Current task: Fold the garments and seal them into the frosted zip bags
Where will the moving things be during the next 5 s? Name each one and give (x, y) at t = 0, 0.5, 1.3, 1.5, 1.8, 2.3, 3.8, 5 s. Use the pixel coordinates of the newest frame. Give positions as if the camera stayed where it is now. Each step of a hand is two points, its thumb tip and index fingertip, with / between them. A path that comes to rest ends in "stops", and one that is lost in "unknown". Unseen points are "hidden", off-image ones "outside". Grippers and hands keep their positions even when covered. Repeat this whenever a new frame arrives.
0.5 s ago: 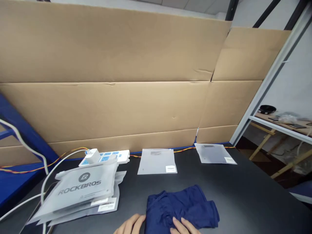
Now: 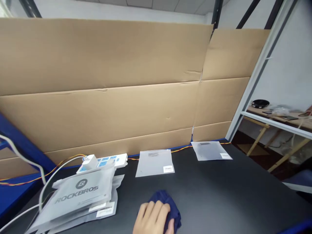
navy blue garment: hidden (161, 213) (185, 167) (183, 168) (179, 170) (167, 171) (163, 182) (164, 200)
frosted zip bag: (155, 162) (155, 162) (157, 203) (159, 204) (158, 206) (162, 207) (162, 209) (165, 211)

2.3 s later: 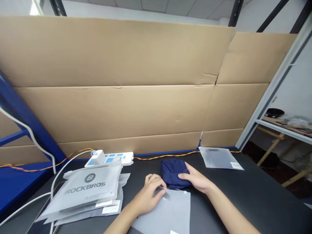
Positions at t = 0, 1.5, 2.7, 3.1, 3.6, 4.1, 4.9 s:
navy blue garment: (175, 174) (170, 185) (172, 204) (171, 204) (171, 215) (171, 210) (179, 212)
frosted zip bag: (167, 211) (166, 213) (170, 215) (169, 216) (170, 216) (168, 207) (178, 208)
left hand: (163, 191)/(166, 192) (159, 184)/(160, 185) (161, 195)/(160, 194) (161, 192)/(156, 193) (162, 188)/(157, 190) (159, 177)/(159, 183) (168, 187)/(166, 191)
right hand: (180, 175)/(176, 163) (173, 175)/(174, 174) (172, 173)/(170, 186) (173, 170)/(171, 185) (174, 172)/(168, 189) (175, 177)/(175, 175) (180, 169)/(183, 169)

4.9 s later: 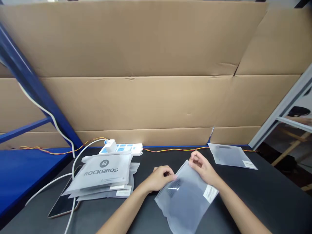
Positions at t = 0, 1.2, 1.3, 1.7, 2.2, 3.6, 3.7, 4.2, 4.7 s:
navy blue garment: (188, 201) (106, 167) (101, 164) hidden hidden hidden hidden hidden hidden
frosted zip bag: (186, 198) (104, 168) (101, 164) (99, 166) (102, 163) stops
frosted zip bag: (232, 156) (232, 156) (232, 156) (232, 156) (232, 156) (232, 156) (231, 155) (199, 175) (193, 197)
right hand: (190, 162)/(193, 162) (131, 150)/(131, 145) (126, 154)/(124, 150) (125, 157)/(126, 147) (186, 168)/(183, 159) (211, 154)/(208, 149) (222, 151)/(223, 147) (203, 162)/(201, 159) (193, 189)/(184, 176)

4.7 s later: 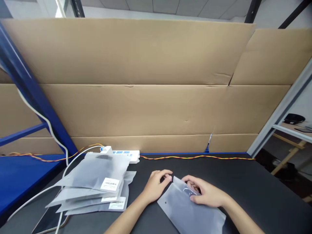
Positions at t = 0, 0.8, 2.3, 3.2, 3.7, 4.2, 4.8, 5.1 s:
frosted zip bag: (191, 211) (189, 217) (181, 211) (185, 202) (191, 191) (196, 192) (172, 161) (174, 165)
navy blue garment: hidden hidden (184, 194) (187, 168) (199, 162) (205, 160) (207, 167) (206, 198)
left hand: (170, 176)/(173, 175) (177, 187)/(178, 191) (171, 175)/(172, 181) (168, 172)/(169, 177) (169, 179)/(173, 175) (180, 205)/(190, 207) (161, 174)/(165, 168) (160, 175)/(165, 168)
right hand: (192, 201)/(183, 186) (179, 187)/(181, 191) (186, 202)/(188, 199) (191, 169)/(192, 163) (201, 164)/(205, 163) (209, 161)/(213, 160) (212, 162)/(214, 158) (211, 190)/(209, 178)

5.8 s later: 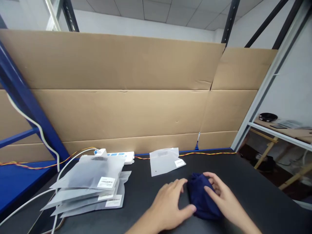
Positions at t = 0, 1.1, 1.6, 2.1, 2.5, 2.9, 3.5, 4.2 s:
navy blue garment: (203, 196) (180, 206) (181, 207) (186, 220) (183, 207) (180, 201) stops
right hand: (204, 187)/(202, 176) (200, 210)/(196, 205) (226, 217)/(220, 213) (229, 233)/(221, 223) (203, 177)/(204, 181) (197, 168)/(197, 171) (194, 169)/(196, 173) (197, 167)/(197, 172)

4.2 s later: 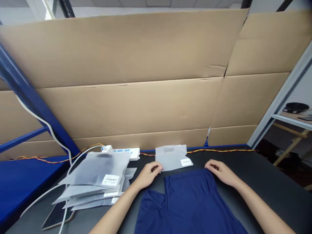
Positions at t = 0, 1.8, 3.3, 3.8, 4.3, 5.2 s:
frosted zip bag: (173, 157) (173, 157) (173, 157) (173, 157) (172, 155) (170, 189)
navy blue garment: (188, 205) hidden hidden (201, 209) (196, 207) (209, 174)

